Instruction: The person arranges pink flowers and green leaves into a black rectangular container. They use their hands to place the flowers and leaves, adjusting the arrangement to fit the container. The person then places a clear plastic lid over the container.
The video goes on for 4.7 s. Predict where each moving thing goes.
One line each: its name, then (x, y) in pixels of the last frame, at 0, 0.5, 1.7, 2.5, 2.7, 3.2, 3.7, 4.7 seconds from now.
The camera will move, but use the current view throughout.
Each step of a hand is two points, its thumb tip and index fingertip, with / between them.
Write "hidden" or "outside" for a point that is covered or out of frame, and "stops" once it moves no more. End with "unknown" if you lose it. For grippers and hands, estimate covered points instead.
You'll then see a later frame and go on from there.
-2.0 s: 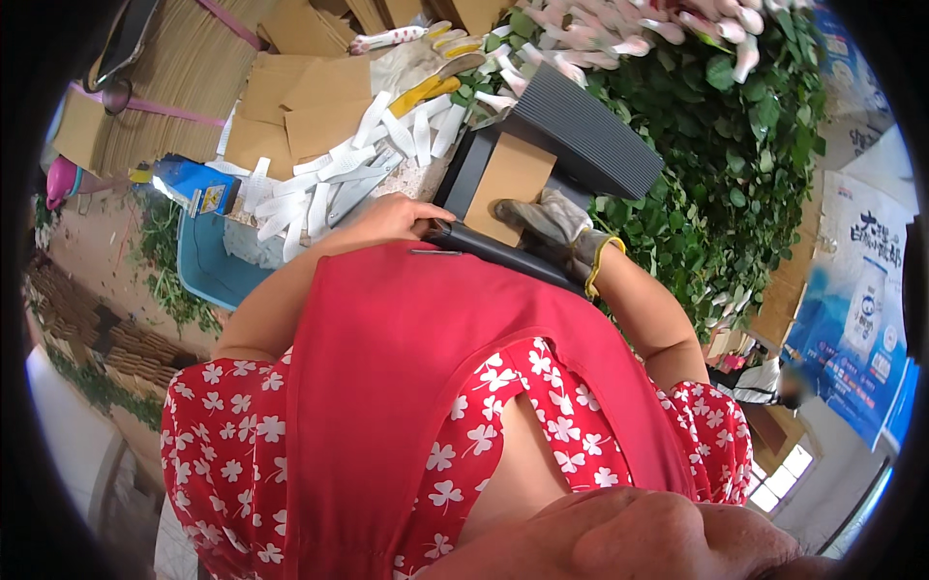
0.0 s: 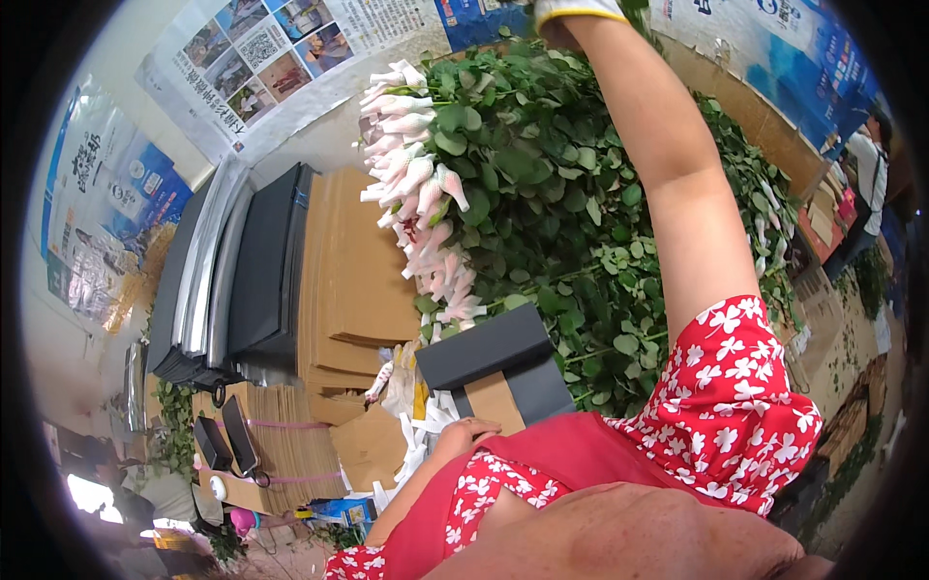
bunch of sleeved roses: hidden hidden hidden (489, 187) (515, 258) (516, 287) hidden hidden
left hand: (492, 436)/(496, 429) (489, 431)/(494, 425) (496, 420)/(502, 414) (486, 416)/(493, 410) (487, 415)/(494, 409) (486, 421)/(493, 416) stops
right hand: outside (527, 142)/(522, 101) (550, 125)/(546, 88) (548, 171)/(535, 150) (573, 247)/(564, 230) (582, 253)/(581, 241) (605, 223)/(598, 212) (602, 223)/(589, 210)

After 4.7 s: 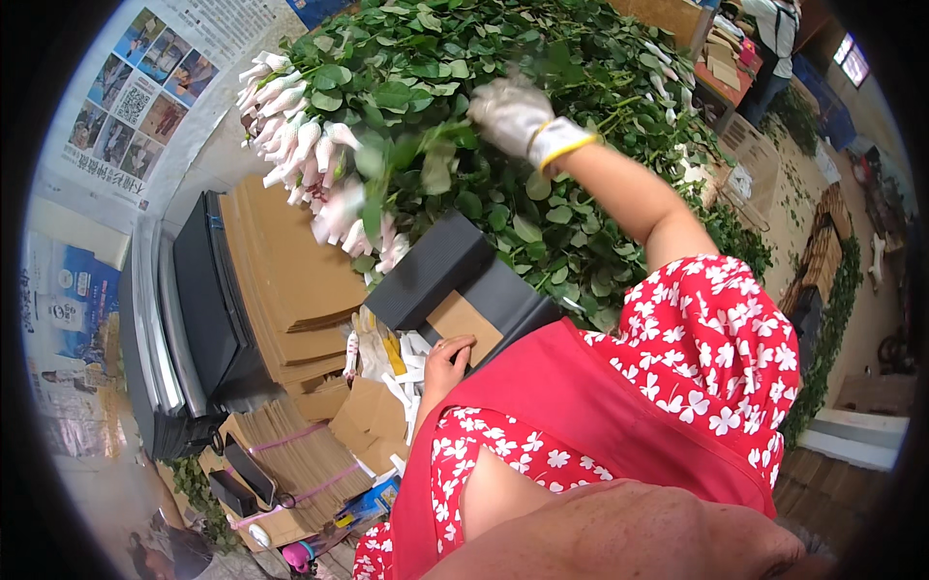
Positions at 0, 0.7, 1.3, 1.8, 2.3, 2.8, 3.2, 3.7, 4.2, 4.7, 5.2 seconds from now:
pink rose with leafy stem: (414, 162) (498, 304) (492, 331) (484, 327) stops
pair of pink roses: hidden hidden hidden hidden hidden hidden hidden hidden (339, 148) (354, 193) (371, 183)
left hand: (466, 348)/(470, 340) (435, 322)/(454, 314) (483, 370)/(483, 350) (480, 375)/(482, 362) (472, 365)/(473, 351) (468, 372)/(470, 356) (471, 361)/(470, 345) (435, 337)/(429, 317) (306, 199)/(308, 188) (348, 219)/(334, 202) (375, 230)/(355, 207)
right hand: (495, 118)/(479, 111) (575, 250)/(570, 240) (529, 220)/(520, 213) (384, 40)/(377, 39) (360, 35)/(351, 32) (338, 94)/(325, 83) (348, 86)/(346, 74) (363, 65)/(349, 62) (374, 97)/(355, 90) outside (388, 147)/(361, 136)

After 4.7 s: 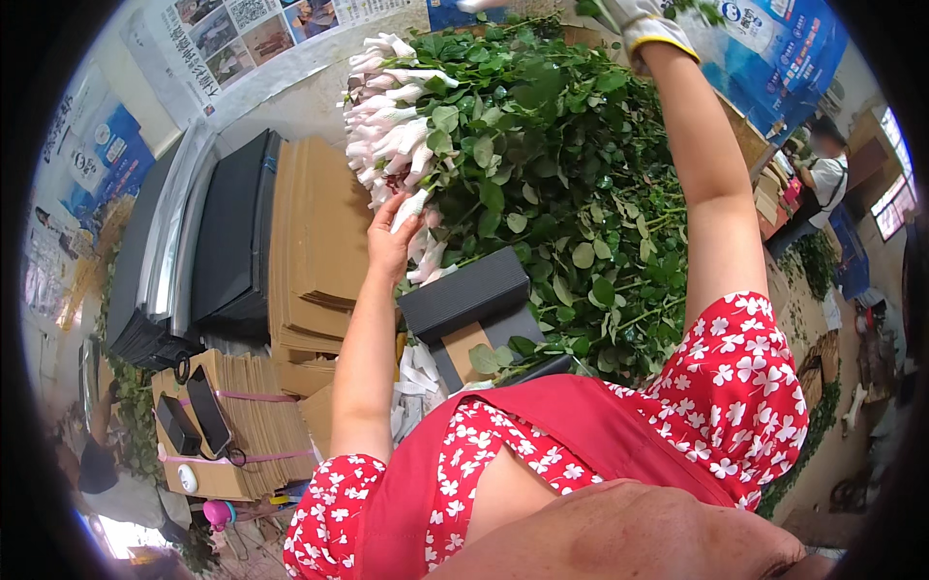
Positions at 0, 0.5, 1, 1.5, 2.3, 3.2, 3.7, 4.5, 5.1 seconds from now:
pair of pink roses: (428, 196) (449, 194) (447, 228) (491, 315) (484, 340) (492, 353) stops
pink rose with leafy stem: hidden hidden hidden hidden hidden hidden outside (460, 22) (420, 65)
left hand: (414, 216)/(405, 195) (435, 237)/(422, 209) (421, 258)/(416, 238) (470, 388)/(469, 372) (474, 393)/(468, 364) (471, 381)/(478, 364) (472, 392)/(477, 372) (459, 387)/(462, 375) (463, 378)/(450, 343)
right hand: (602, 9)/(605, 14) (484, 169)/(465, 148) (477, 224)/(457, 204) (538, 300)/(527, 279) (524, 336)/(496, 327) (509, 60)/(492, 47) outside (507, 46)/(497, 32) (503, 44)/(478, 24)

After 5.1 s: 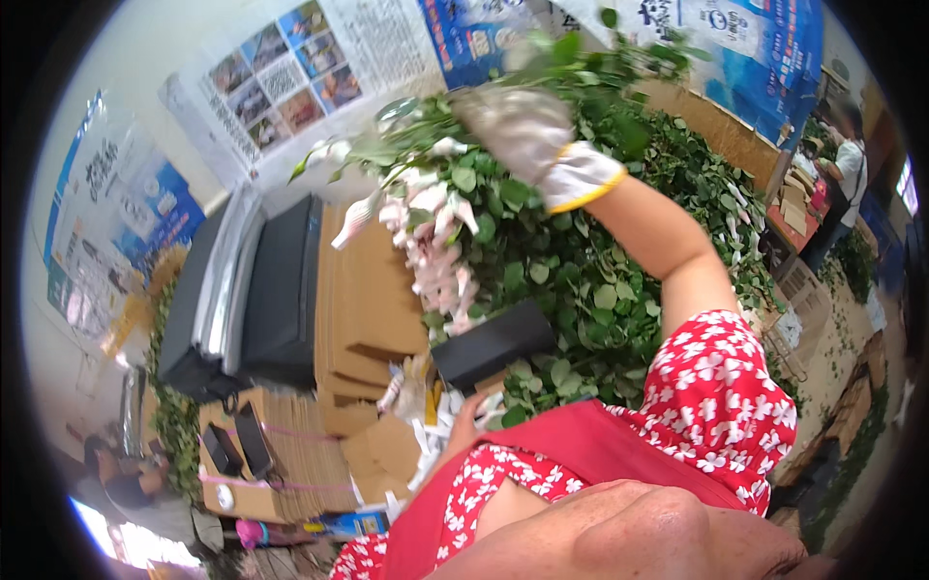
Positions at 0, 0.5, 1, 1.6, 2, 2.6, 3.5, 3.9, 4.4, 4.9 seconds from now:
pink rose with leafy stem: (428, 145) (512, 379) (509, 378) (512, 383) (501, 388) (509, 380) (505, 386) (504, 381) (525, 375) (534, 361)
right hand: (495, 116)/(471, 100) (569, 336)/(556, 330) (531, 377)/(522, 369) (536, 380)/(523, 373) (519, 391)/(513, 383) (528, 379)/(528, 371) (514, 391)/(515, 380) (514, 379)/(512, 375) (638, 315)/(625, 310) (588, 340)/(583, 328)

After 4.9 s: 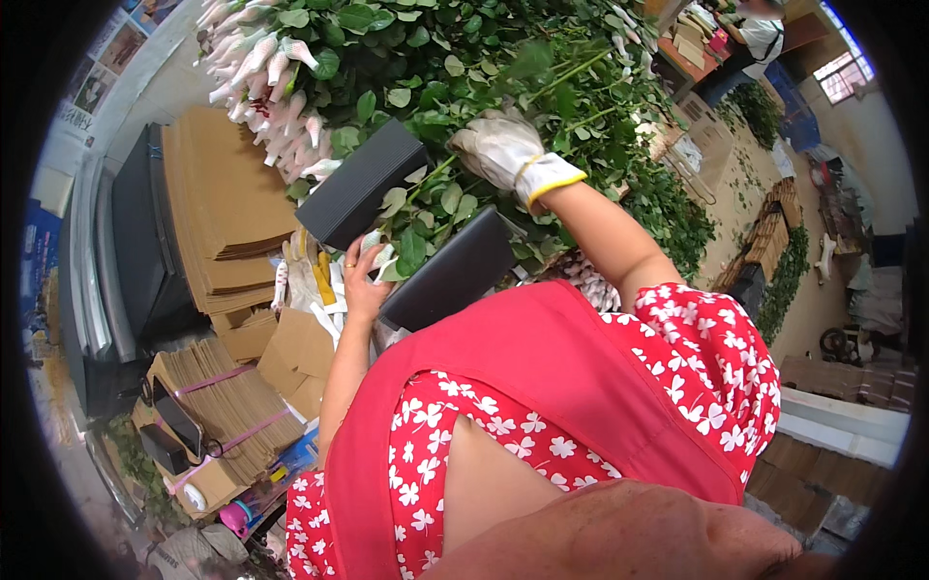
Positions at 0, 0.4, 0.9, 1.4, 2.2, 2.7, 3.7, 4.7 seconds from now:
pink rose with leafy stem: (414, 196) (408, 215) (406, 215) hidden hidden hidden hidden hidden
pink rose with leafy stem: hidden hidden (370, 140) (402, 230) (389, 237) (388, 240) (393, 232) (385, 230)
white mesh bud sleeves: hidden hidden hidden (386, 243) (388, 258) (384, 258) (339, 334) hidden
left hand: (392, 272)/(382, 245) (389, 272)/(384, 247) (389, 260)/(371, 234) (397, 255)/(378, 229) (373, 264)/(365, 265) (363, 252)/(365, 249) (344, 327)/(327, 320) (419, 292)/(403, 262)
right hand: (469, 156)/(460, 144) (483, 187)/(470, 165) (459, 104)/(450, 88) (452, 138)/(430, 124) (442, 255)/(399, 248) (442, 258)/(399, 249) (442, 252)/(398, 243) (341, 153)/(310, 124)

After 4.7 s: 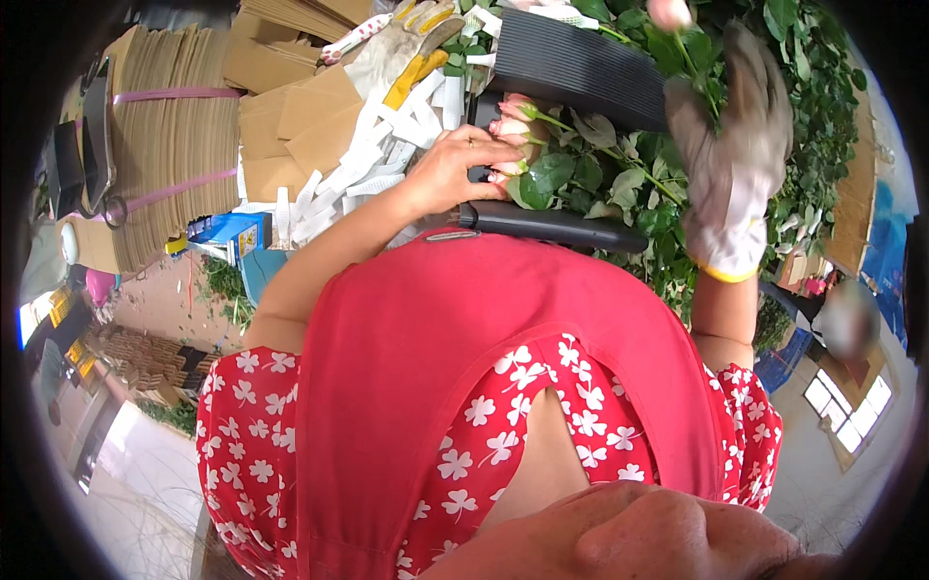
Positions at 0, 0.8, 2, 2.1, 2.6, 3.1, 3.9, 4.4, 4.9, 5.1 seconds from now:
pink rose with leafy stem: (537, 115) (537, 115) (525, 120) (529, 120) (550, 130) (540, 129) (522, 128) stops
pink rose with leafy stem: (679, 36) (522, 174) (522, 149) (522, 149) (523, 147) (518, 144) (516, 152) (525, 140) stops
left hand: (497, 197)/(516, 158) (500, 202)/(519, 163) (513, 168)/(522, 135) (509, 165)/(522, 141) (511, 155)/(529, 118) (514, 155)/(523, 124) (493, 153)/(495, 120) (512, 167)/(517, 129) (511, 163)/(518, 124) (518, 173)/(524, 131)
right hand: (681, 74)/(718, 27) (550, 177)/(551, 172) (547, 137)/(544, 121) (551, 145)/(550, 131) (706, 30)/(711, 35) (554, 119)/(558, 113) (533, 139)/(533, 116) (551, 129)/(553, 112) (557, 146)/(562, 130) (549, 182)/(550, 170)

